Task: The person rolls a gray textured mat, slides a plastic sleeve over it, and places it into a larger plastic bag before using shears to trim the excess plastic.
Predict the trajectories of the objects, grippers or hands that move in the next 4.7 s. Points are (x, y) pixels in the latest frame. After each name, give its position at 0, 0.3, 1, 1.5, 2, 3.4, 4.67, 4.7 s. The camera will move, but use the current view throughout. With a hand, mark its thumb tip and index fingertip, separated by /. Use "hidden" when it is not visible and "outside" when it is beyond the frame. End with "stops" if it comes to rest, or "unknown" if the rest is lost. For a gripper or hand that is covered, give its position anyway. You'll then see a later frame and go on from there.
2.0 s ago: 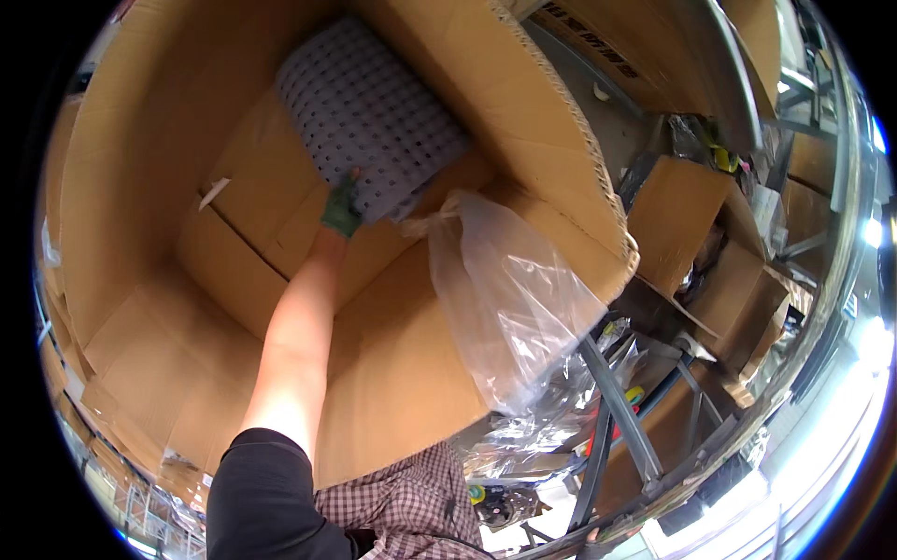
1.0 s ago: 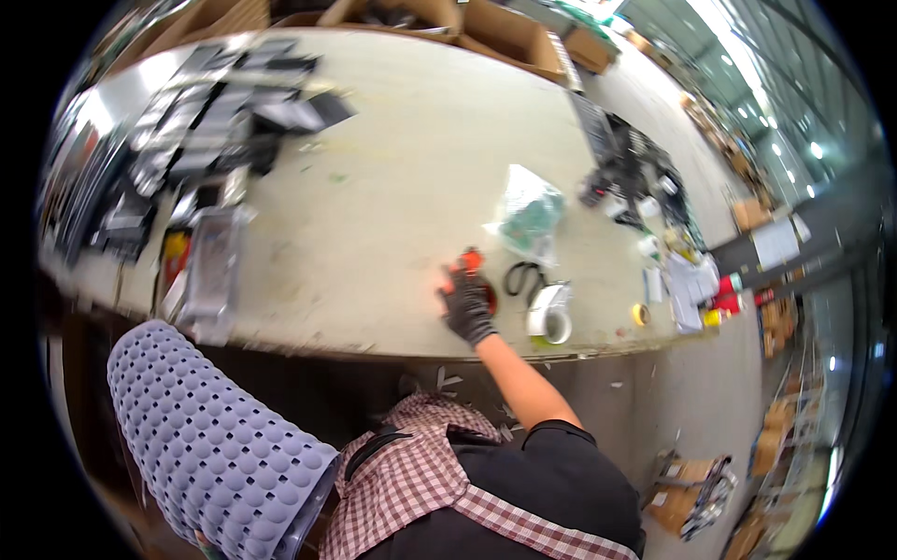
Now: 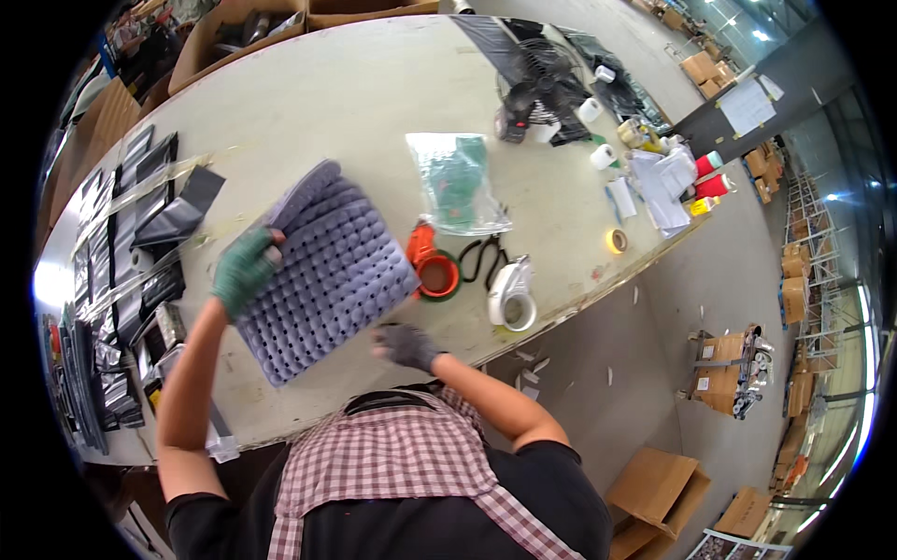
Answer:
gray textured mats: (325, 274) (310, 265) (309, 263) (307, 260) (308, 261) (315, 249) (315, 266) (315, 266)
orange tape dispenser: (433, 266) (433, 266) (433, 265) (453, 261) (460, 220) stops
left hand: (278, 255)/(276, 233) (292, 336)/(259, 304) (264, 344)/(251, 334) (231, 338)/(234, 327) (249, 294)/(247, 294) (286, 372)/(276, 350) (343, 356)/(343, 341) (343, 358)/(343, 343)
right hand: (375, 350)/(376, 342) (457, 233)/(471, 204) (429, 263)/(429, 228) (477, 259)/(470, 234) (361, 234)/(389, 207) (405, 347)/(397, 316) (373, 345)/(366, 332) (375, 345)/(369, 333)

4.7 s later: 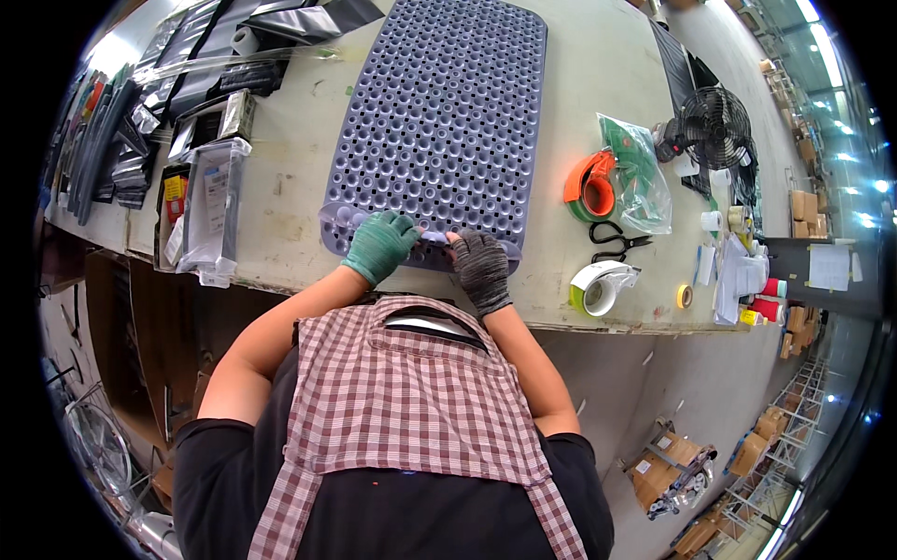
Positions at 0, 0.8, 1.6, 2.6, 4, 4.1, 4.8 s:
gray textured mats: (437, 140) (440, 120) (441, 120) (442, 119) (444, 117) (446, 120) (443, 124)
left hand: (407, 244)/(417, 229) (388, 219)/(386, 206) (417, 176)/(415, 161) (402, 213)/(399, 191) (418, 132)/(426, 101) (408, 181)/(415, 149) (433, 174)/(436, 158)
right hand: (448, 249)/(451, 234) (449, 233)/(461, 223) (430, 179)/(440, 172) (426, 212)/(438, 190) (447, 131)/(463, 116) (442, 179)/(458, 161) (437, 183)/(444, 142)

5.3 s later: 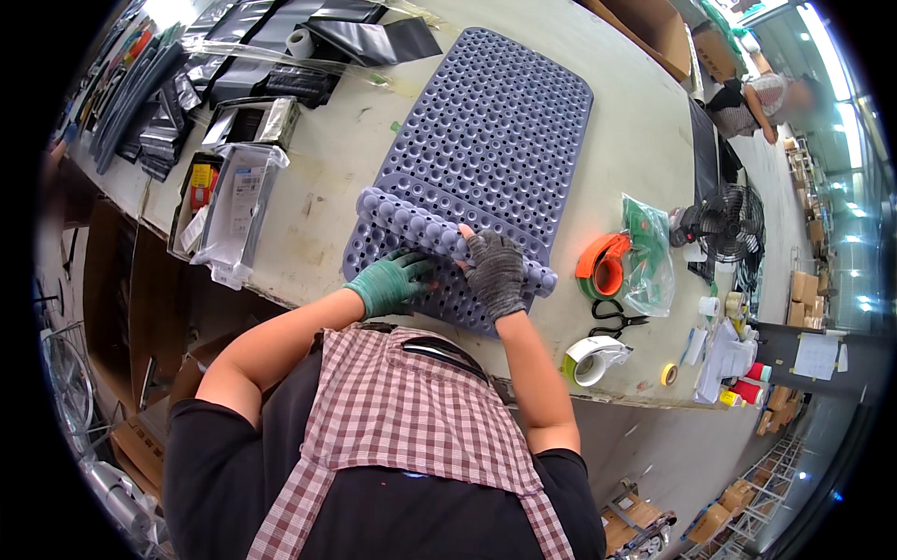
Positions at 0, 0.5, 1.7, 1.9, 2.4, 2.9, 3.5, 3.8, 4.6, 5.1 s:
gray textured mats: (469, 189) (469, 191) (482, 184) (481, 183) (490, 181) (487, 165) (491, 173) (485, 178) (485, 182) (478, 183)
left hand: (408, 307)/(437, 285) (410, 299)/(408, 294) (408, 246)/(425, 211) (406, 243)/(418, 199) (446, 232)/(430, 193) (473, 146)/(468, 136) (420, 179)/(442, 155) (381, 264)/(403, 233) (354, 212)/(365, 207) (381, 195)/(376, 197)
right hand: (460, 260)/(463, 225) (451, 271)/(455, 236) (455, 259)/(473, 224) (453, 266)/(476, 226) (469, 220)/(497, 205) (472, 167)/(498, 150) (488, 194)/(496, 186) (437, 282)/(454, 248) (518, 283)/(516, 270) (494, 271)/(503, 262)

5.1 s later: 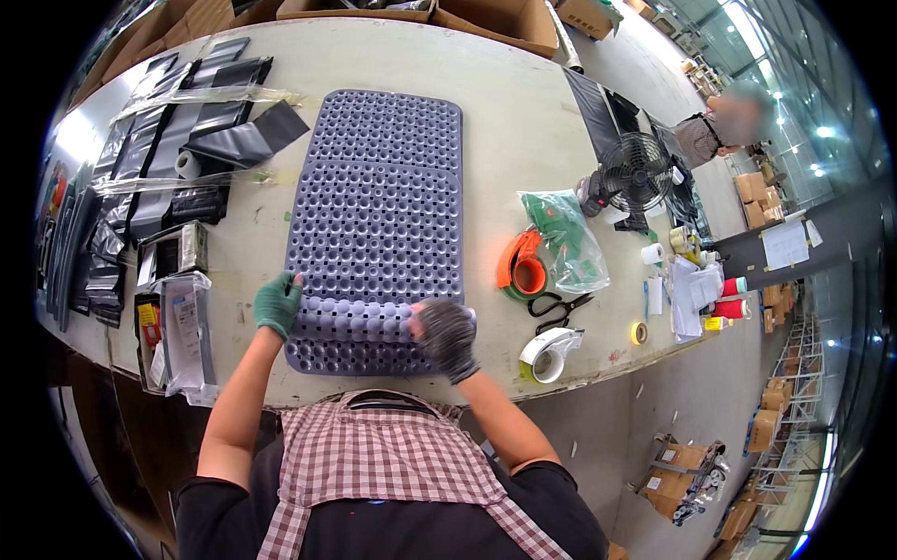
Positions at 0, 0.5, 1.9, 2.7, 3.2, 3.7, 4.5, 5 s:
gray textured mats: (376, 241) (381, 226) (372, 255) (376, 251) (372, 243) (375, 233) (377, 188) (379, 207)
left hand: (299, 282)/(296, 285) (357, 222)/(352, 217) (364, 365)/(369, 344) (350, 290)/(350, 285) (353, 281)/(349, 250) (359, 255)/(348, 229) (379, 130)/(375, 129) (372, 318)/(371, 307)
right hand: (416, 315)/(422, 304) (366, 253)/(374, 235) (390, 314)/(381, 278) (395, 286)/(385, 269) (414, 308)/(407, 261) (394, 280)/(415, 227) (387, 126)/(396, 129) (404, 153)/(402, 114)

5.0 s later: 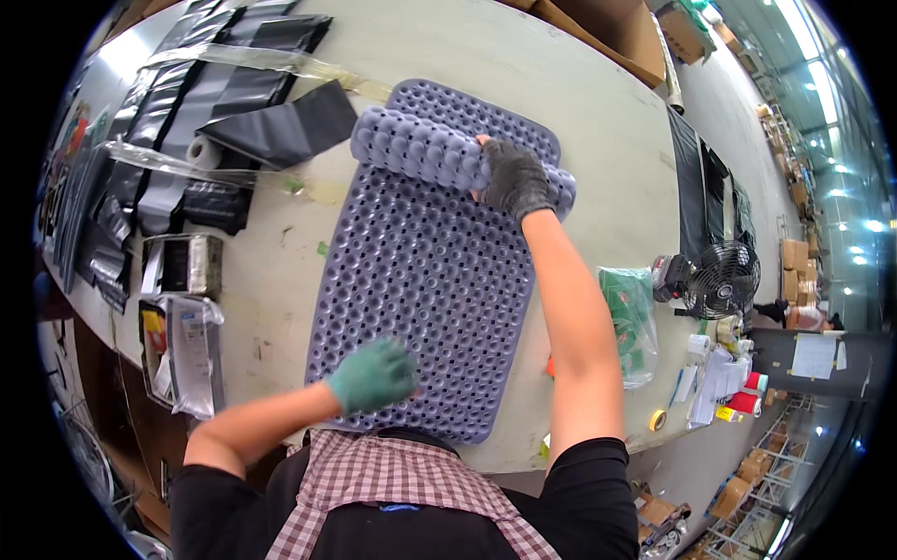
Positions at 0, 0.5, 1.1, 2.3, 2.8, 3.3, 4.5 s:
gray textured mats: (435, 252) (413, 306) (419, 320) (427, 262) (440, 238) (437, 258) (415, 318)
left hand: (406, 391)/(407, 381) (366, 420)/(377, 399) (381, 344)/(377, 339) (401, 239)/(398, 216) (443, 139)/(425, 147) (440, 201)/(420, 207) (362, 416)/(366, 381)
right hand: (477, 190)/(484, 138) (434, 343)/(430, 301) (435, 340)/(428, 309) (439, 320)/(436, 237) (456, 218)/(466, 142) (463, 247)/(448, 211) (442, 360)/(425, 326)

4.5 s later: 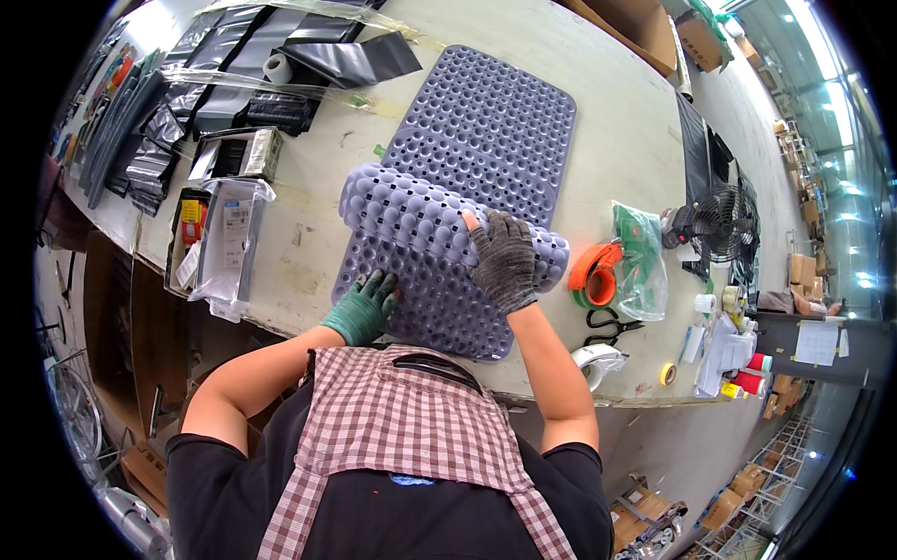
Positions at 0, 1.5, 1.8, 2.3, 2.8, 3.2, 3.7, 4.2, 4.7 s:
gray textured mats: (454, 217) (466, 179) (449, 237) (460, 208) (482, 154) (472, 208) (421, 269) (432, 275) (420, 282)
left hand: (386, 325)/(394, 289) (392, 182)/(398, 170) (372, 240)/(378, 235) (452, 236)/(437, 200) (489, 124)/(466, 129) (443, 178)/(425, 179) (416, 227)/(401, 232) (419, 235)/(416, 235) (398, 226)/(398, 228)
right hand: (477, 253)/(468, 210) (502, 263)/(519, 216) (492, 316)/(498, 265) (500, 231)/(505, 212) (478, 163)/(498, 127) (461, 209)/(460, 184) (545, 307)/(549, 298) (636, 311)/(638, 304) (690, 308)/(703, 305)

